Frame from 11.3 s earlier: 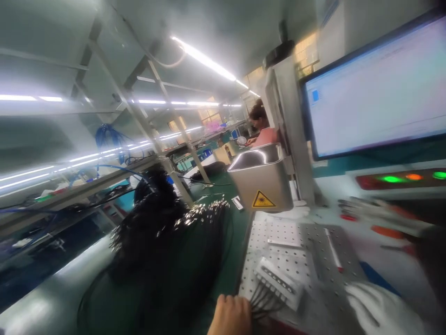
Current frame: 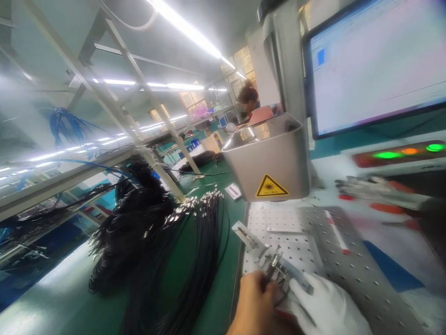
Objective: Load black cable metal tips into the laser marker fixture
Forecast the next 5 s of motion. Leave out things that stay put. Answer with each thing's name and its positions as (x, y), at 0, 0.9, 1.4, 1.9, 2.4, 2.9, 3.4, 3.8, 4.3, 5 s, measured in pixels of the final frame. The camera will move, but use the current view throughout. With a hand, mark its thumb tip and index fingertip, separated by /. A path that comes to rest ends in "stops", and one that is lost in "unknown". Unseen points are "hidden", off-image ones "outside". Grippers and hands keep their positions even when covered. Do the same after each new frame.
small bunch of black cables with metal tips: (269, 274) (276, 275) (274, 278) (276, 279) (269, 277) (273, 279) (275, 280) (273, 281) (266, 285) (269, 285)
left hand: (274, 285)/(269, 295) (275, 288)/(274, 293) (276, 294)/(271, 299) (278, 296)/(275, 299) (266, 280)/(264, 286) (264, 291)/(267, 292) (267, 294)/(271, 294) (268, 294)/(271, 298) (259, 276)/(256, 279) (260, 288)/(262, 296)
right hand: (302, 294)/(292, 282) (304, 296)/(291, 281) (303, 293)/(289, 278) (301, 294)/(288, 281) (303, 294)/(288, 280) (302, 292)/(287, 278) (301, 296)/(282, 274) (300, 298)/(280, 278) (298, 294)/(279, 276) (299, 295)/(278, 274)

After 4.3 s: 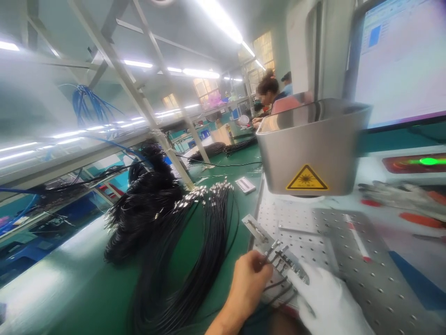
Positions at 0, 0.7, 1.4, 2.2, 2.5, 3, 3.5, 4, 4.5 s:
left hand: (268, 268)/(265, 271) (267, 279)/(270, 288) (269, 273)/(268, 278) (267, 273)/(272, 273) (267, 274)/(273, 276) (273, 276)/(274, 273) (261, 265)/(266, 275) (262, 267)/(266, 275) (264, 272)/(268, 277)
right hand: (306, 291)/(288, 271) (308, 292)/(287, 269) (304, 289)/(281, 265) (304, 291)/(280, 266) (304, 292)/(280, 267) (303, 290)/(279, 261) (303, 290)/(278, 265) (302, 291)/(276, 264) (297, 281)/(274, 262)

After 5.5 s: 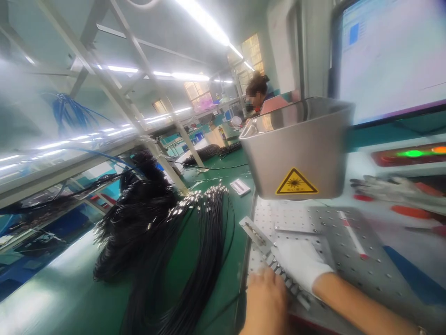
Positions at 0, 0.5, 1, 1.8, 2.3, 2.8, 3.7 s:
left hand: (280, 291)/(280, 288) (283, 300)/(283, 290) (281, 294)/(282, 288) (276, 285)/(278, 285) (277, 291)/(279, 287) (284, 303)/(286, 298) (282, 294)/(285, 293)

